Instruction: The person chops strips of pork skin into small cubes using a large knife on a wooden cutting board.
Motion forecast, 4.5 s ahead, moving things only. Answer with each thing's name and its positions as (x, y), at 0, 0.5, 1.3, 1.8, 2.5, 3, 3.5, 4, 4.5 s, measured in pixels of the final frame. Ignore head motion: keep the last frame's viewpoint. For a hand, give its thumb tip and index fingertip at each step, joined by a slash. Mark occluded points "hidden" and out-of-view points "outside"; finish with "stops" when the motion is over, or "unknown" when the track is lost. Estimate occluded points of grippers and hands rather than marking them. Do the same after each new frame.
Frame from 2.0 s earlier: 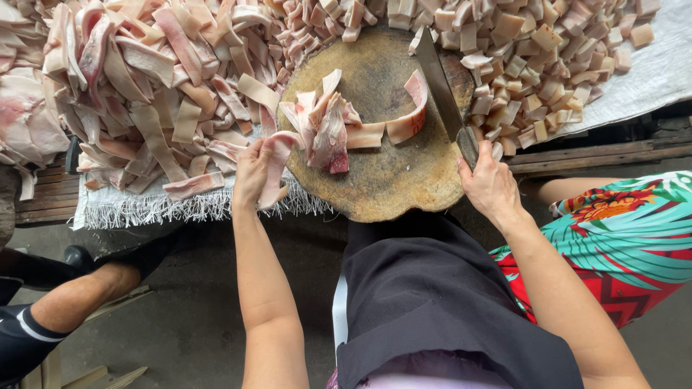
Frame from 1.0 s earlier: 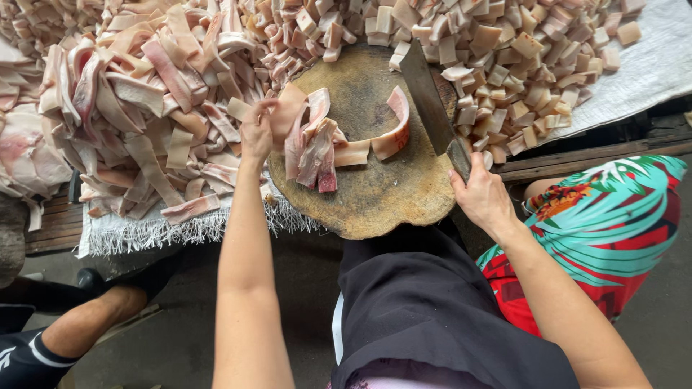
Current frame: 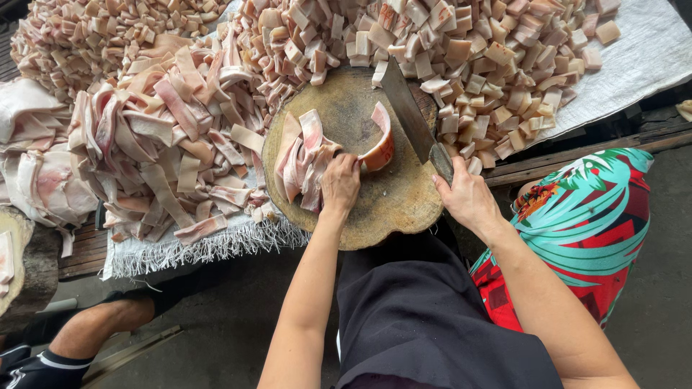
large cleaver knife: (412, 117) (415, 125) (441, 112) (389, 117) (388, 121) (385, 78) (397, 119) (378, 127) (385, 80)
curved pink pork skin strip: (383, 144) (394, 146) (392, 131) (369, 142) stops
left hand: (359, 160)/(355, 160) (395, 161)/(390, 147) (366, 148)/(363, 142) (344, 155)/(341, 149) (346, 154)/(344, 149) (354, 150)/(353, 144) (355, 152)/(354, 146) (358, 151)/(357, 147) (362, 148)/(360, 147)
right hand: (434, 176)/(451, 159) (439, 181)/(453, 158) (460, 183)/(473, 167) (422, 174)/(433, 154) (417, 166)/(432, 155) (416, 153)/(430, 135) (424, 164)/(439, 157) (406, 173)/(421, 163) (402, 154)/(418, 143)

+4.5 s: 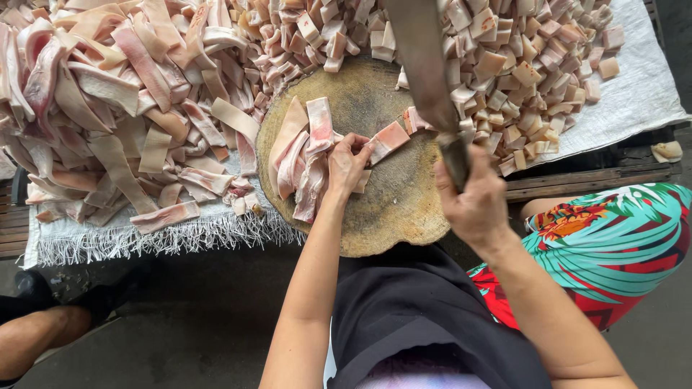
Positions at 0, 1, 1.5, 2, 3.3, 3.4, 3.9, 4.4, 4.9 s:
large cleaver knife: (430, 81) (391, 134) (383, 107) (376, 101) (419, 104) (448, 101) (464, 121) (424, 152) (454, 142)
curved pink pork skin strip: (385, 142) (384, 146) (385, 146) (387, 147) (390, 129) (392, 129) hidden hidden hidden
white and pink pork skin strip: (320, 122) (320, 122) (320, 122) (320, 122) (320, 122) (320, 122) (320, 122) (307, 116) (397, 142)
handful of pork skin cubes: hidden (428, 115) (428, 115) (428, 115) (428, 115) (428, 115) (431, 73) (422, 83) hidden
left hand: (372, 145)/(368, 143) (379, 141)/(378, 140) (382, 145)/(381, 137) (385, 144)/(382, 137) (400, 139)/(381, 125) (405, 141)/(382, 117) (407, 91)/(402, 50) (302, 125)/(310, 115) (372, 160)/(386, 145)
right hand: (439, 169)/(455, 158) (419, 192)/(436, 182) (410, 164)/(423, 162) (404, 152)/(414, 133) (448, 173)/(460, 164) (469, 178)/(483, 168) (477, 195)/(489, 187) (453, 212)/(462, 201) (469, 208)/(480, 203)

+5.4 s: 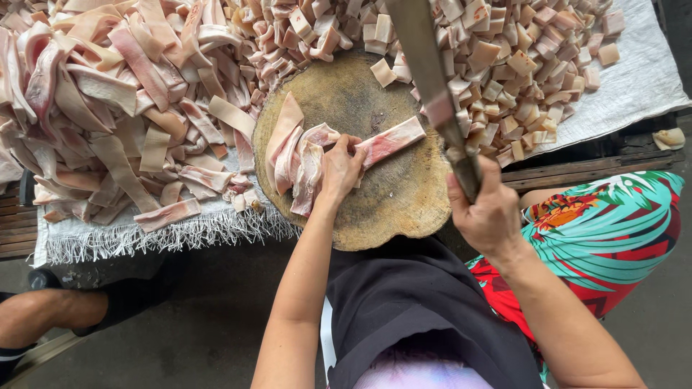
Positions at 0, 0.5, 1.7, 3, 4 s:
large cleaver knife: (431, 84) (417, 95) (402, 117) (393, 134) (439, 131)
white and pink pork skin strip: (389, 142) (383, 147) (386, 144) (365, 131) hidden
handful of pork skin cubes: hidden hidden (415, 109) (415, 109) (400, 95)
left hand: (366, 147)/(357, 143) (363, 150)/(358, 146) (375, 141)/(372, 137) (368, 139)/(366, 127) (382, 94)/(383, 102)
right hand: (450, 179)/(468, 164) (447, 176)/(460, 163) (431, 176)/(443, 163) (424, 196)/(438, 187) (460, 205)/(472, 195)

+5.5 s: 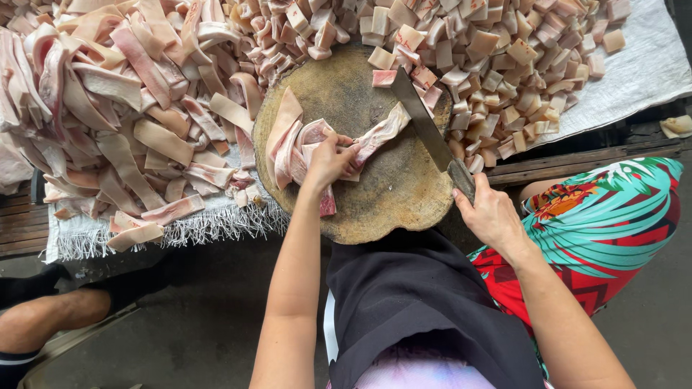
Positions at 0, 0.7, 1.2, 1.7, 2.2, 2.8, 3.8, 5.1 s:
large cleaver knife: (427, 130) (396, 127) (384, 92) (420, 74) (396, 118) (376, 114) (408, 130) (382, 116)
whitish fatty pork skin strip: (378, 134) (372, 147) (376, 141) (382, 133) (374, 139) (372, 137) hidden hidden
red-tipped pork skin strip: (327, 199) (327, 199) (327, 199) (327, 199) (327, 199) (327, 199) (310, 184) (357, 140)
left hand: (354, 143)/(351, 145) (349, 150)/(346, 147) (356, 148)/(352, 146) (365, 139)/(361, 136) (363, 137)/(361, 131) (363, 137)/(362, 131) (323, 193)/(304, 190) (345, 150)/(336, 145)
right hand: (455, 191)/(471, 183) (424, 175)/(440, 164) (421, 176)/(436, 162) (438, 163)/(454, 148) (427, 178)/(441, 168) (410, 177)/(425, 171) (438, 192)/(454, 184) (409, 174)/(424, 160)

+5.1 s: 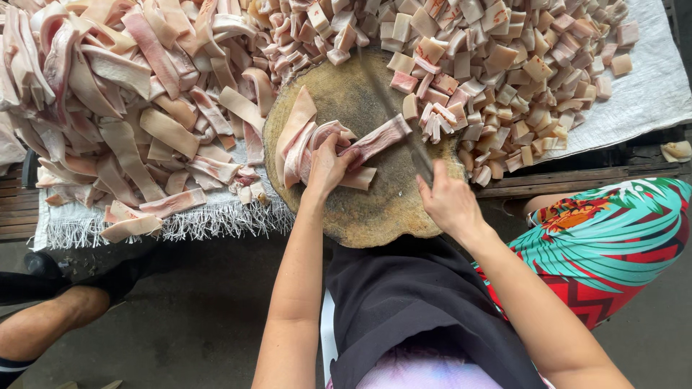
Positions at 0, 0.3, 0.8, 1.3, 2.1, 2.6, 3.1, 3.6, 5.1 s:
large cleaver knife: (398, 119) (409, 112) (392, 126) (423, 79) (426, 82) (407, 83) (379, 129) (445, 95) (440, 134)
left hand: (356, 151)/(346, 145) (359, 149)/(350, 145) (361, 146)/(354, 141) (373, 140)/(368, 135) (379, 142)/(373, 137) (374, 140)/(373, 134) (374, 149)/(370, 135) (382, 154)/(375, 148) (376, 144)/(373, 140)
right hand: (421, 177)/(437, 164) (438, 175)/(448, 164) (420, 179)/(437, 169) (445, 167)/(460, 150) (435, 176)/(451, 161) (437, 175)/(450, 164) (410, 191)/(425, 188) (460, 175)/(463, 179) (450, 204)/(462, 201)

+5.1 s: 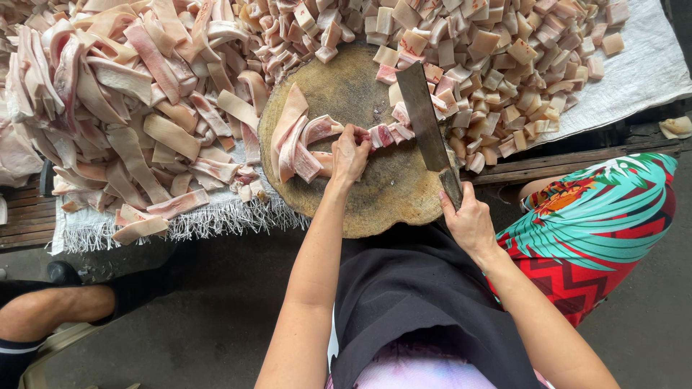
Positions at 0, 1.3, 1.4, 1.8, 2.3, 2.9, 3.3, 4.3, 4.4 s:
large cleaver knife: (427, 124) (483, 72) (479, 72) (457, 82) (449, 99) (434, 122) (446, 122) (450, 122) (451, 121)
tan pork skin strip: (323, 163) (323, 163) (323, 163) (323, 163) (323, 163) (344, 167) (341, 156) (408, 161) (408, 161)
handful of pork skin cubes: (403, 111) outside outside outside hidden hidden hidden hidden hidden
left hand: (367, 138)/(365, 134) (400, 24)/outside (407, 9)/outside (364, 23)/outside (373, 1)/outside (321, 168)/(324, 158) (338, 168)/(336, 155) (307, 195)/(319, 187) (326, 183)/(339, 169)
right hand: (440, 193)/(453, 190) (480, 151)/(487, 154) (477, 147)/(485, 149) (464, 155)/(471, 155) (462, 169)/(473, 165) (458, 189)/(470, 182) (463, 187)/(479, 186) (464, 189)/(477, 194) (463, 189)/(476, 193)

